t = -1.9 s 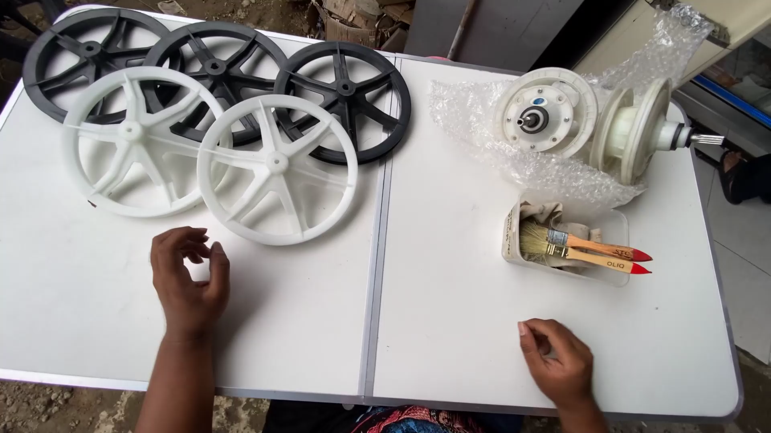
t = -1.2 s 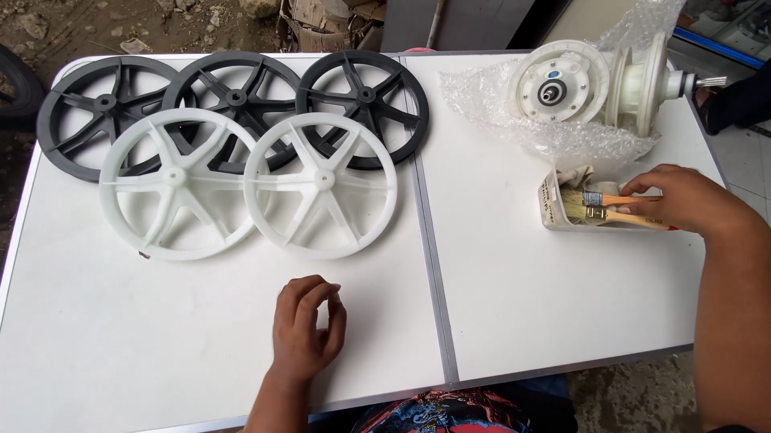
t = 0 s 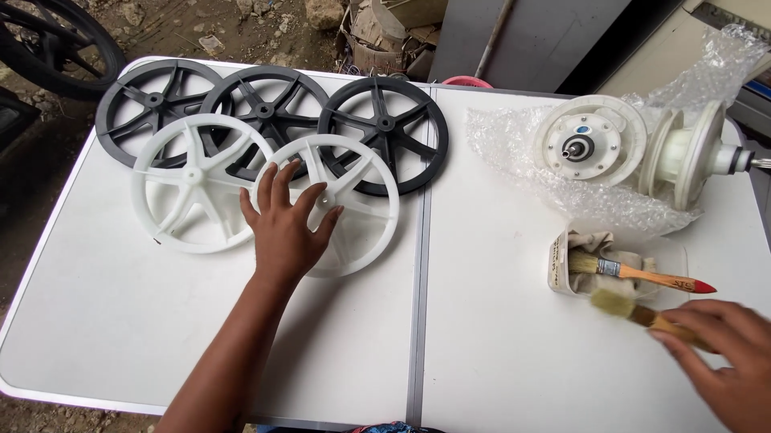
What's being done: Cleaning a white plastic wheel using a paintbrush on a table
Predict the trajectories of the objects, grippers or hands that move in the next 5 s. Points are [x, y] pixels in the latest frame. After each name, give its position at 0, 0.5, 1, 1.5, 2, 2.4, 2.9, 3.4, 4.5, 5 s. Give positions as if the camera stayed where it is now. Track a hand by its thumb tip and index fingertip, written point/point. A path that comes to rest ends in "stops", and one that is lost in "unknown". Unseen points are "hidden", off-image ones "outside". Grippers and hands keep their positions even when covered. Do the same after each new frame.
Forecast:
white plastic spoked wheel: [326, 204] [369, 231] [345, 204] [348, 212] [353, 212] [360, 222] [387, 248] [383, 245] [371, 237] [400, 267]
light wooden paintbrush with red tip: [657, 321] [576, 294] [530, 244] [533, 263] [529, 279] [497, 243] [432, 276] [435, 286] [526, 324] [509, 287]
left hand: [338, 208]/[324, 190] [388, 241]/[368, 218] [319, 189]/[353, 196] [329, 200]/[357, 184] [347, 210]/[375, 207] [344, 204]/[382, 208] [376, 232]/[410, 243] [371, 230]/[407, 240] [356, 239]/[390, 235] [393, 253]/[424, 261]
right hand: [654, 332]/[665, 311] [585, 309]/[583, 283] [547, 270]/[551, 244] [543, 271]/[563, 265] [544, 288]/[550, 276] [519, 268]/[514, 248] [438, 307]/[440, 289] [453, 317]/[448, 298] [546, 294]/[534, 314] [491, 253]/[480, 259]

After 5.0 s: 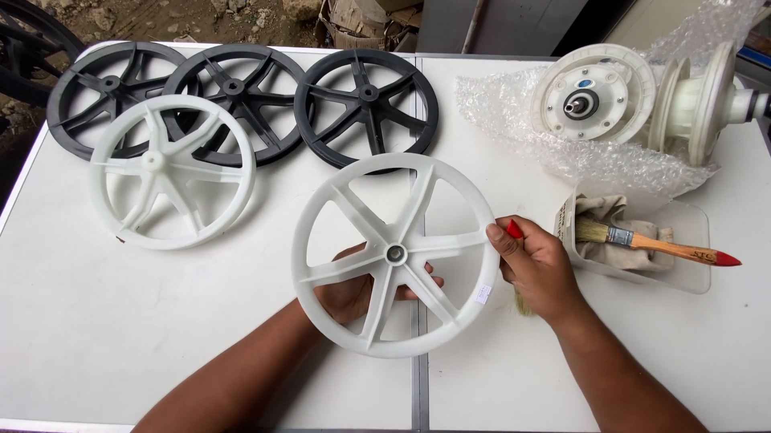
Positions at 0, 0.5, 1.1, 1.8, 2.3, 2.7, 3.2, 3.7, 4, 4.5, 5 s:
white plastic spoked wheel: [395, 254] [372, 233] [371, 249] [389, 260] [385, 251] [388, 252] [385, 241] [382, 238] [381, 237] [377, 231] [371, 231]
light wooden paintbrush with red tip: [518, 267] [488, 298] [573, 317] [465, 285] [462, 280] [463, 285] [481, 287] [463, 283] [512, 286] [470, 284] [471, 271]
left hand: [386, 238]/[421, 245] [372, 241]/[391, 244] [378, 262]/[365, 268] [388, 248]/[383, 260] [386, 230]/[393, 247] [386, 236]/[398, 253] [364, 221]/[384, 249] [356, 211]/[384, 246] [357, 212]/[384, 237] [362, 213]/[377, 235] [357, 213]/[362, 234]
right hand: [495, 230]/[483, 238] [475, 242]/[460, 251] [648, 323]/[602, 296] [496, 316]/[474, 286] [488, 306]/[467, 282] [492, 305]/[473, 284] [511, 311]/[490, 288] [488, 309]/[473, 286] [541, 317]/[519, 286] [486, 333]/[476, 291] [491, 315]/[478, 274]

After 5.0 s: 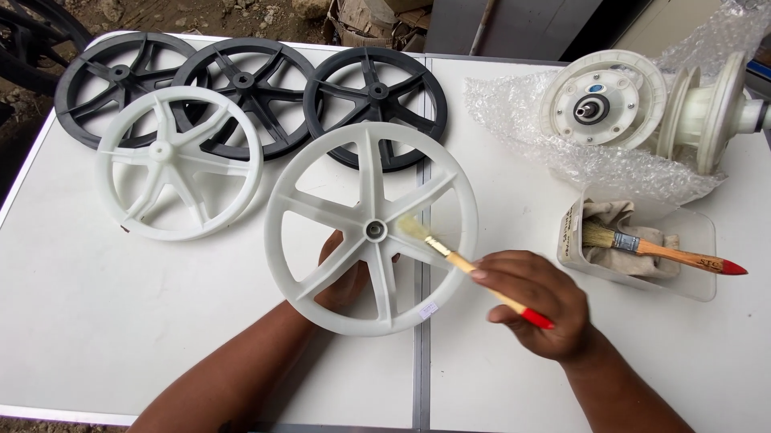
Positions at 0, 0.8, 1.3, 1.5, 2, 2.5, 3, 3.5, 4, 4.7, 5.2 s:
white plastic spoked wheel: [373, 230] [382, 245] [373, 239] [376, 242] [372, 242] [365, 241] [362, 237] [372, 229] [368, 240] stops
light wooden paintbrush with red tip: [473, 272] [527, 279] [510, 268] [506, 253] [478, 274] [485, 251] [470, 259] [475, 266] [472, 282] [419, 322] [421, 339]
left hand: [360, 211]/[364, 233] [372, 241]/[357, 244] [358, 218]/[364, 238] [357, 213]/[367, 241] [347, 213]/[359, 240] [340, 213]/[348, 231] [344, 222]/[355, 230] [349, 211]/[371, 229] [356, 218]/[367, 246] [333, 224]/[341, 242] [332, 234]/[340, 250]
right hand: [492, 317]/[481, 276] [561, 300]/[531, 275] [528, 266]/[516, 268] [512, 269]/[509, 257] [480, 284]/[475, 275] [483, 273]/[478, 255] [470, 280]/[461, 258] [479, 284]/[469, 271] [520, 274]/[486, 272] [435, 350]/[426, 325] [438, 361]/[424, 341]

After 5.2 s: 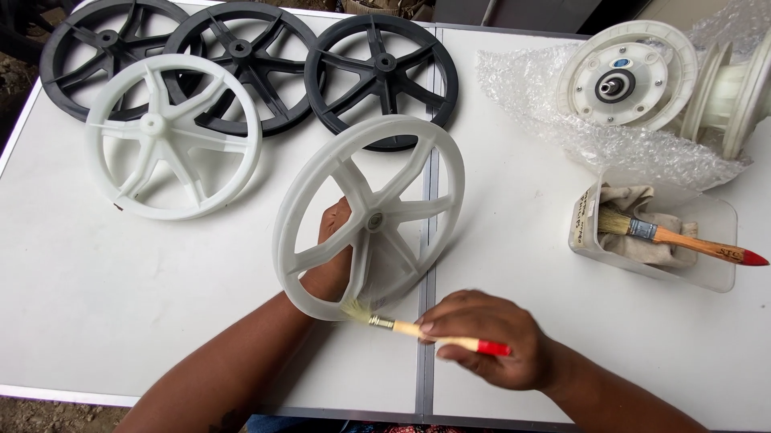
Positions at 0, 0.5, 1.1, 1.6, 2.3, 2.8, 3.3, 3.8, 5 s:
light wooden paintbrush with red tip: [424, 331] [444, 272] [425, 329] [469, 312] [460, 302] [457, 285] [463, 308] [452, 285] [470, 290]
left hand: [332, 216]/[340, 233] [332, 225]/[340, 240] [334, 225]/[341, 238] [334, 230]/[341, 241] [336, 231]/[343, 241] [340, 230]/[347, 239] [344, 230]/[351, 237] [341, 232]/[348, 238] [336, 237]/[342, 240]
right hand: [442, 354]/[427, 332] [470, 292]/[453, 273] [441, 353]/[427, 334] [466, 321]/[470, 321] [466, 315]/[458, 306] [481, 323]/[464, 286] [472, 310]/[456, 306] [472, 317]/[453, 285] [488, 323]/[464, 299]

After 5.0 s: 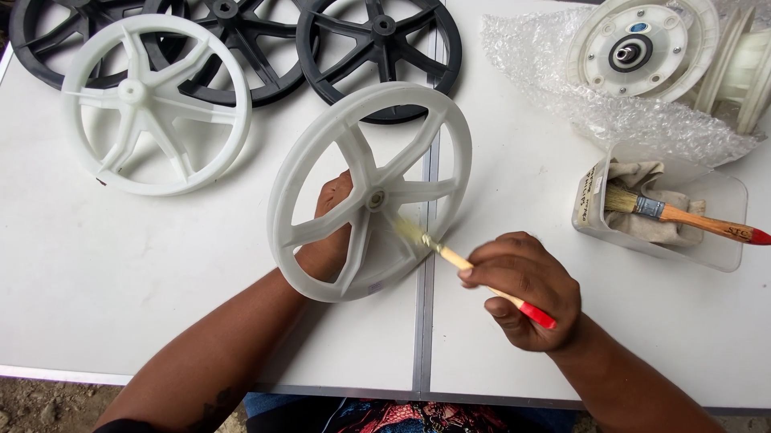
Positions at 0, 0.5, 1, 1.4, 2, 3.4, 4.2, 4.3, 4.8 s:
white plastic spoked wheel: [372, 195] [370, 192] [372, 196] [377, 196] [372, 194] [390, 193] stops
light wooden paintbrush with red tip: [471, 271] [460, 274] [458, 256] [446, 256] [456, 289] [464, 295] [452, 299] [458, 310] [449, 272]
left hand: [331, 216]/[338, 218] [333, 215]/[339, 216] [334, 213]/[339, 214] [333, 214]/[339, 213] [333, 212]/[338, 209] [362, 158]/[390, 164] [358, 161]/[390, 170] [368, 169]/[392, 184] [358, 163]/[390, 171]
right hand: [489, 305]/[464, 280] [474, 288]/[453, 279] [483, 282]/[451, 259] [474, 310]/[440, 273] [492, 307]/[450, 290] [481, 304]/[454, 295] [459, 305]/[442, 300] [469, 315]/[454, 310] [463, 295]/[441, 278]

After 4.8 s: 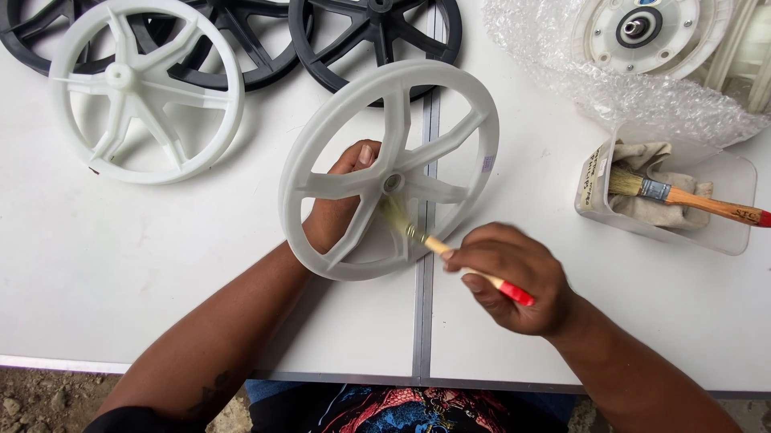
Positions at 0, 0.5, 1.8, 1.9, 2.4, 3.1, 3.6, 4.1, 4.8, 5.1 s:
light wooden paintbrush with red tip: [454, 255] [475, 280] [469, 262] [460, 253] [459, 271] [429, 305] [438, 299] [434, 299] [461, 252] [498, 245]
left hand: [359, 146]/[392, 154] [365, 146]/[397, 154] [371, 150]/[402, 158] [368, 151]/[399, 158] [376, 159]/[403, 176] [368, 153]/[395, 168] [367, 158]/[401, 166] [363, 155]/[400, 162] stops
right hand: [468, 278]/[446, 262] [492, 287]/[463, 278] [498, 294]/[461, 265] [484, 289]/[453, 256] [498, 301]/[457, 270] [465, 350]/[430, 314] [472, 327]/[429, 301] [476, 326]/[427, 306] [492, 263]/[453, 255] [544, 240]/[492, 247]

